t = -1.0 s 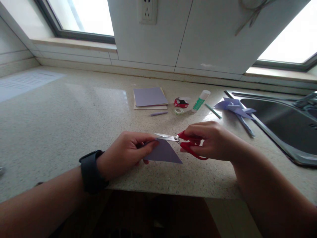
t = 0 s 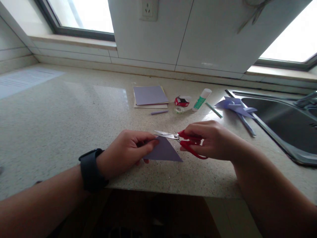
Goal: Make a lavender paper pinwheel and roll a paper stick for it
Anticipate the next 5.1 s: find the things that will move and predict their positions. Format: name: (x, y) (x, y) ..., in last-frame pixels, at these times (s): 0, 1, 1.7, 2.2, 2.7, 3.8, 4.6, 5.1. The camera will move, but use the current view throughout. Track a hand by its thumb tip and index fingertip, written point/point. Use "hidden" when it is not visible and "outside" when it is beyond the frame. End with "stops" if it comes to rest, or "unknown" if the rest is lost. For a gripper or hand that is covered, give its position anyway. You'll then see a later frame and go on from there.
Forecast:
lavender pinwheel paper with diagonal cuts: (162, 151) (167, 142) (160, 132) (163, 136) (161, 138) (161, 129) (160, 127) (153, 131)
red-handled scissors: (182, 138) (190, 128) (188, 126) (197, 140) stops
left hand: (158, 144)/(162, 149) (158, 141)/(163, 141) (152, 133)/(154, 121) (154, 136)/(151, 127) (153, 130)/(150, 118) (144, 124)/(142, 114) (149, 125)/(146, 126) (147, 122)/(144, 125)
right hand: (181, 145)/(188, 143) (192, 133)/(189, 127) (191, 128)/(190, 125) (162, 126)/(163, 121) (160, 139)/(160, 127) (168, 119)/(162, 115) (172, 112)/(170, 108) (170, 125)/(164, 125)

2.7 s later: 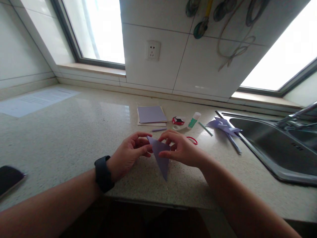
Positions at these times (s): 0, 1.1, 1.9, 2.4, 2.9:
lavender pinwheel paper with diagonal cuts: (160, 153) (161, 146) (160, 144) (155, 147) (158, 146)
left hand: (154, 146)/(152, 136) (148, 141)/(146, 133) (151, 143)/(149, 143) (150, 140)/(147, 142) (142, 136)/(141, 141)
right hand: (160, 154)/(160, 144) (166, 137)/(161, 133) (169, 133)/(168, 128) (168, 143)/(163, 143) (170, 133)/(168, 134)

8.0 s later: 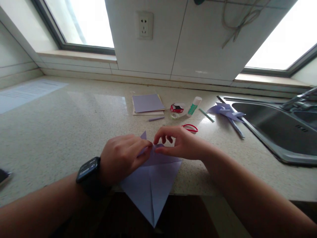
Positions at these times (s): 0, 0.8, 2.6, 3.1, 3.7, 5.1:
lavender pinwheel paper with diagonal cuts: (151, 173) (148, 179) (149, 172) (149, 176) (152, 174) (150, 129)
red-handled scissors: (186, 128) (186, 128) hidden (157, 130) (158, 128) (183, 113)
left hand: (149, 150)/(149, 148) (151, 148)/(151, 142) (147, 142)/(148, 142) (151, 144)/(151, 147) (154, 144)/(154, 146) (176, 159)/(173, 147)

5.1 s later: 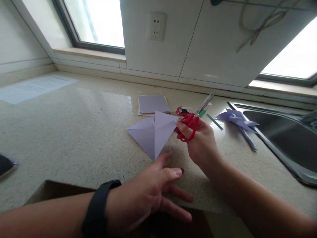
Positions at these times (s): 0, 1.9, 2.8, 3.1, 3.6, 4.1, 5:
lavender pinwheel paper with diagonal cuts: (154, 132) hidden (143, 129) (143, 128) (145, 129) stops
red-handled scissors: (193, 119) (180, 137) (181, 148) (185, 158) stops
right hand: (176, 123)/(181, 122) (164, 148)/(174, 145) (172, 163)/(181, 159) (186, 176)/(190, 168) (183, 174)/(190, 169) stops

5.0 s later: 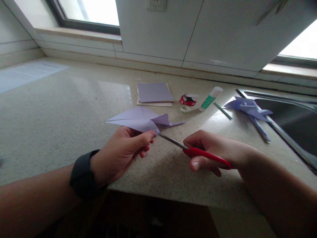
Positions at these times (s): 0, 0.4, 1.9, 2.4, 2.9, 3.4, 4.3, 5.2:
lavender pinwheel paper with diagonal cuts: (144, 120) (142, 120) (142, 121) (142, 121) (139, 116) (137, 113) stops
red-handled scissors: (190, 151) (189, 151) (189, 152) (188, 152) (184, 151) (176, 148) stops
left hand: (159, 134)/(154, 140) (161, 135)/(154, 140) (160, 134)/(152, 143) (158, 134)/(153, 142) (152, 122)/(144, 135) (152, 118)/(144, 132) (153, 118)/(145, 131) (153, 117)/(146, 130)
right hand: (190, 171)/(198, 162) (189, 172)/(198, 162) (186, 172)/(198, 162) (183, 172)/(197, 161) (170, 170)/(190, 161) (158, 160)/(181, 162) stops

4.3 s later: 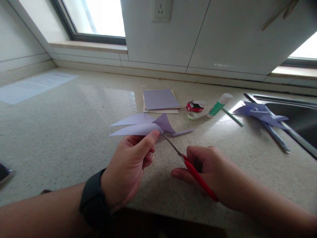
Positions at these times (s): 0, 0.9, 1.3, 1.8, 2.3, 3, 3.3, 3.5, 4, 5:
red-handled scissors: (186, 161) (185, 159) (185, 159) (185, 157) hidden hidden hidden hidden hidden (190, 151)
left hand: (163, 131)/(154, 144) (163, 129)/(155, 143) (162, 130)/(155, 144) (160, 130)/(148, 147) (162, 133)/(151, 150) (162, 133)/(150, 151) (163, 134)/(152, 154) (163, 135)/(156, 152) (162, 135)/(157, 151) (163, 139)/(153, 158)
right hand: (168, 174)/(192, 174) (168, 175)/(192, 175) (167, 171)/(191, 173) (173, 163)/(197, 167) unknown

